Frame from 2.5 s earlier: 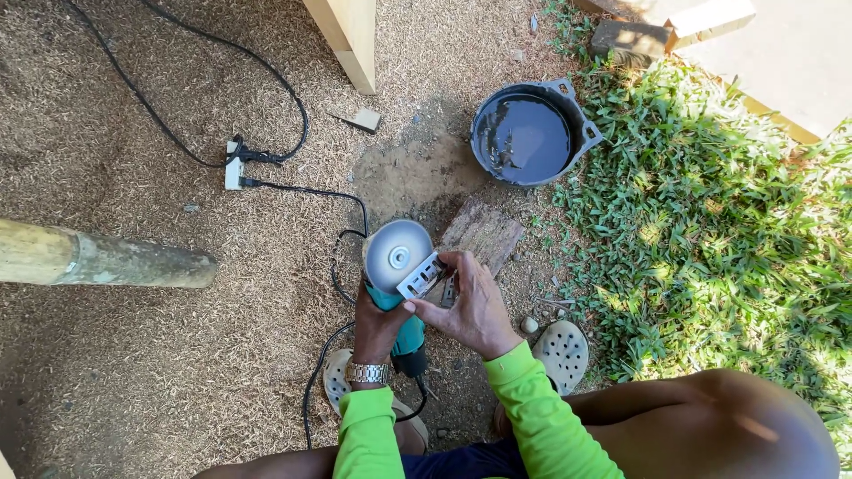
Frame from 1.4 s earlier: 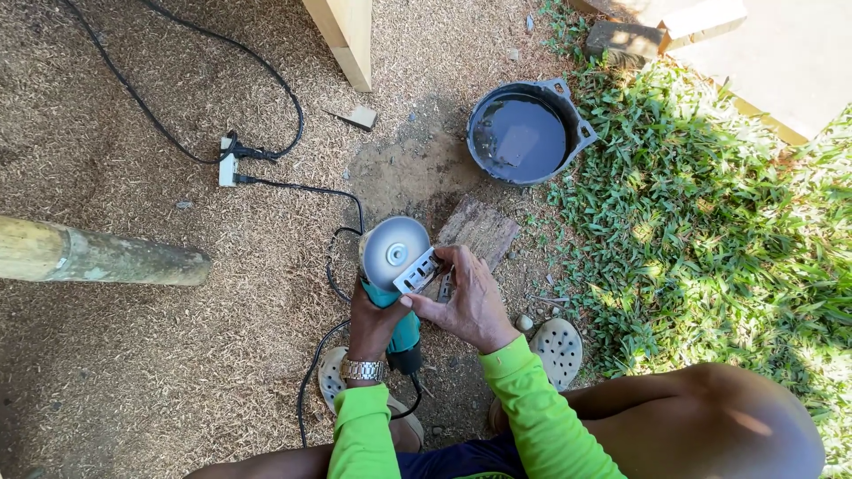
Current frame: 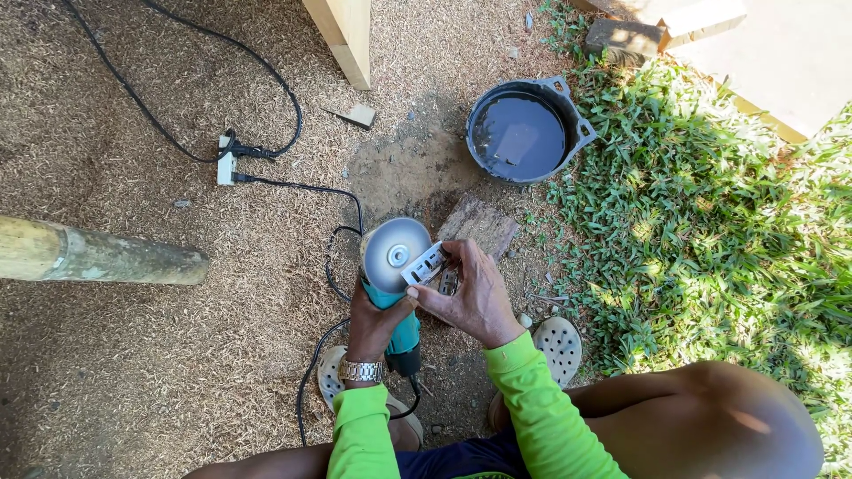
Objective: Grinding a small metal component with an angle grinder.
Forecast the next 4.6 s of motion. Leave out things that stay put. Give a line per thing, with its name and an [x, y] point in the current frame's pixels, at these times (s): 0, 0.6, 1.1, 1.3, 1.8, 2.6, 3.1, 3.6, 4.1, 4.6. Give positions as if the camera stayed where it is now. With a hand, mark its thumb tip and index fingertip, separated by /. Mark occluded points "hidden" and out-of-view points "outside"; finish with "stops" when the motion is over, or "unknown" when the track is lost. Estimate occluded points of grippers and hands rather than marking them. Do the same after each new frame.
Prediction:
small slotted metal blade holder: [425, 265] [428, 260] [431, 258] [433, 257] [437, 252] [444, 249] [448, 248] [452, 246] [419, 269] [417, 270]
right hand: [410, 296]/[447, 248] [412, 287]/[450, 246] [416, 285]/[453, 245] [418, 284]/[455, 245] [419, 278]/[459, 243] [424, 272]/[463, 242] [428, 269]/[467, 240] [432, 268]/[471, 239] [403, 301]/[443, 252] [400, 304]/[440, 253]

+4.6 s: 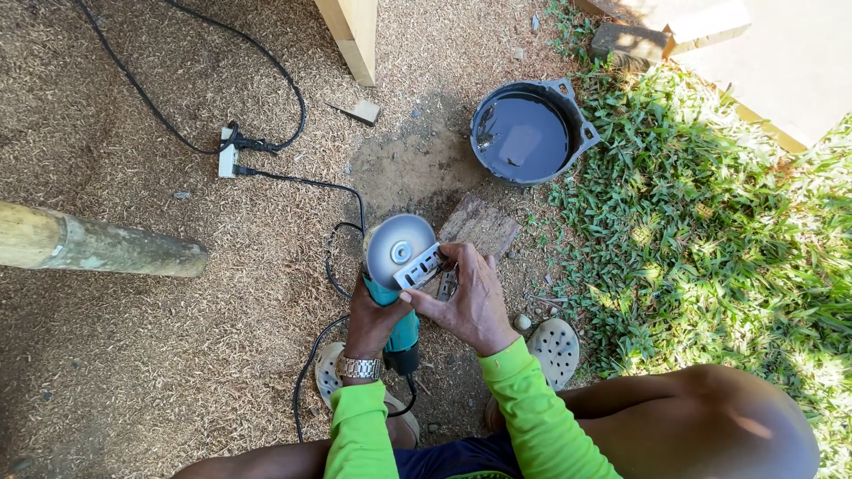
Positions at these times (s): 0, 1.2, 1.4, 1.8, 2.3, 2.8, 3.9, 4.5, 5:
small slotted metal blade holder: [421, 267] [424, 263] [427, 262] [430, 260] [432, 258] [437, 254] [449, 250] [455, 247] [426, 267]
right hand: [403, 301]/[444, 251] [409, 295]/[447, 248] [412, 293]/[449, 247] [413, 289]/[452, 246] [416, 287]/[455, 245] [422, 281]/[461, 244] [430, 272]/[469, 241] [436, 266]/[475, 239] [412, 297]/[448, 251]

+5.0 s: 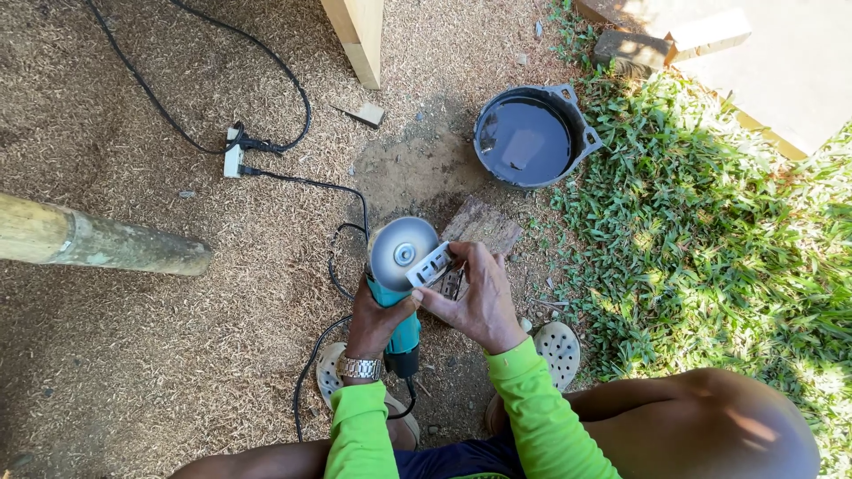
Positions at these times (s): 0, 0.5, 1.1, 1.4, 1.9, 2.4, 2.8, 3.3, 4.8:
small slotted metal blade holder: [430, 266] [424, 269] [427, 269] [427, 268] [430, 268] [432, 265] [435, 262] [441, 259] [456, 251]
right hand: [416, 296]/[452, 251] [409, 302]/[450, 253] [411, 303]/[449, 254] [412, 303]/[449, 253] [414, 302]/[449, 252] [416, 298]/[453, 251] [419, 293]/[456, 251] [425, 288]/[461, 249] [438, 273]/[477, 244]

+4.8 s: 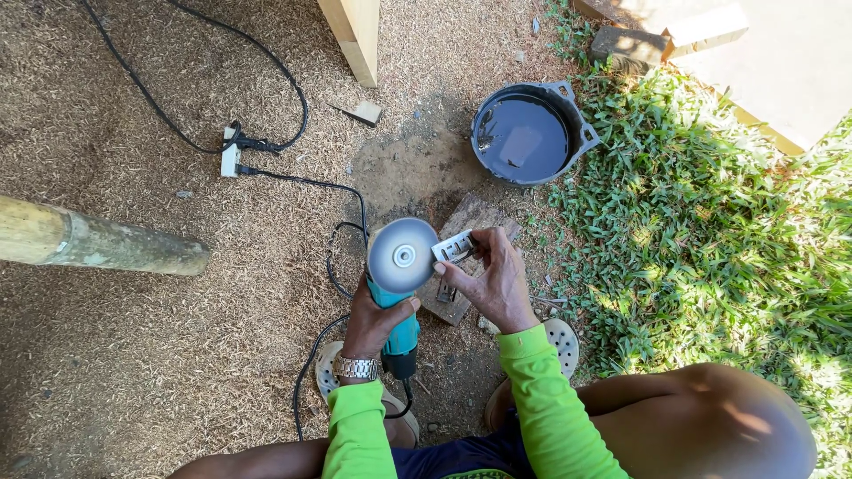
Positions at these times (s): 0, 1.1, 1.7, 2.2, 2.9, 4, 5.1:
small slotted metal blade holder: [454, 247] [424, 268] [426, 266] [430, 263] [437, 259] [450, 252] [461, 245]
right hand: [436, 270]/[475, 240] [408, 302]/[448, 253] [412, 300]/[448, 251] [416, 296]/[451, 249] [420, 289]/[458, 247] [433, 278]/[469, 241] [442, 265]/[481, 238]

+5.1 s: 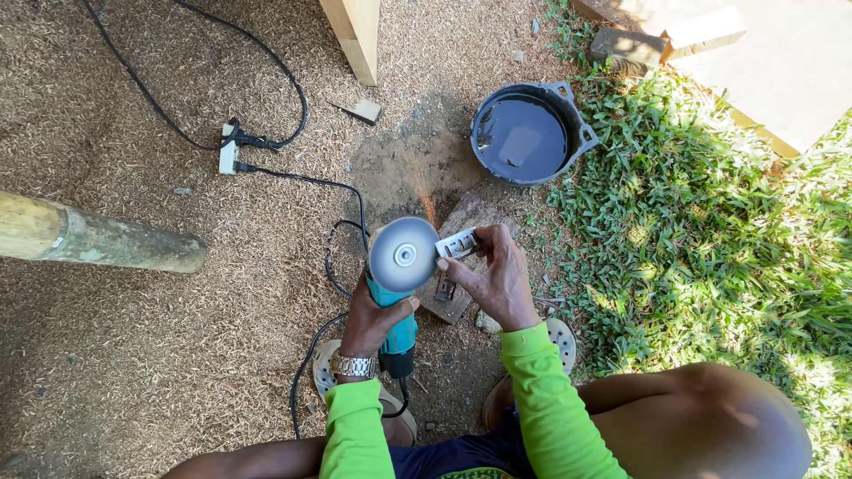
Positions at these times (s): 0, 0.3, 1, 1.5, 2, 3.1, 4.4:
small slotted metal blade holder: [458, 245] [487, 237] [492, 242] [486, 244] [473, 249] [477, 248] [463, 252]
right hand: [439, 265]/[478, 238] [505, 248]/[478, 225] [521, 236]/[476, 242] [514, 235]/[474, 239] [492, 236]/[474, 242] [479, 252]/[477, 242] [482, 241]/[472, 240]

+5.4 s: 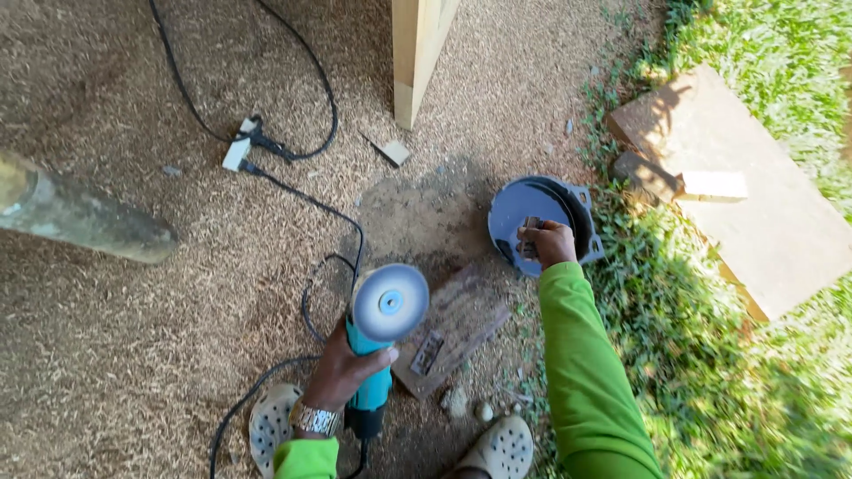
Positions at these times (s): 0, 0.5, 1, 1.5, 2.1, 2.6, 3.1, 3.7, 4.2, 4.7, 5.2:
teal angle grinder: [379, 338] [372, 329] [377, 328] [380, 330] [386, 331] [384, 331] [380, 327] [385, 336] [391, 341] [401, 352] [405, 349]
small slotted metal blade holder: [530, 237] [513, 229] [514, 221] [553, 224] [520, 241] [524, 237] [569, 217] [493, 297] [517, 338] [451, 353] [446, 351]
left hand: [395, 350]/[384, 307] [391, 340]/[378, 308] [397, 338]/[384, 306] [400, 341]/[388, 305] [407, 342]/[395, 308] [404, 342]/[393, 308] [399, 338]/[389, 304] [401, 351]/[386, 307] [406, 362]/[397, 325] [422, 372]/[400, 321] [420, 368]/[400, 322]
right hand: [523, 226]/[525, 225] [511, 222]/[519, 206] [515, 217]/[517, 201] [547, 215]/[546, 207] [507, 245]/[532, 228] [514, 248]/[536, 229] [598, 211]/[556, 226] [513, 315]/[487, 277] [499, 337]/[519, 337] [426, 381]/[477, 339] [421, 380]/[473, 341]

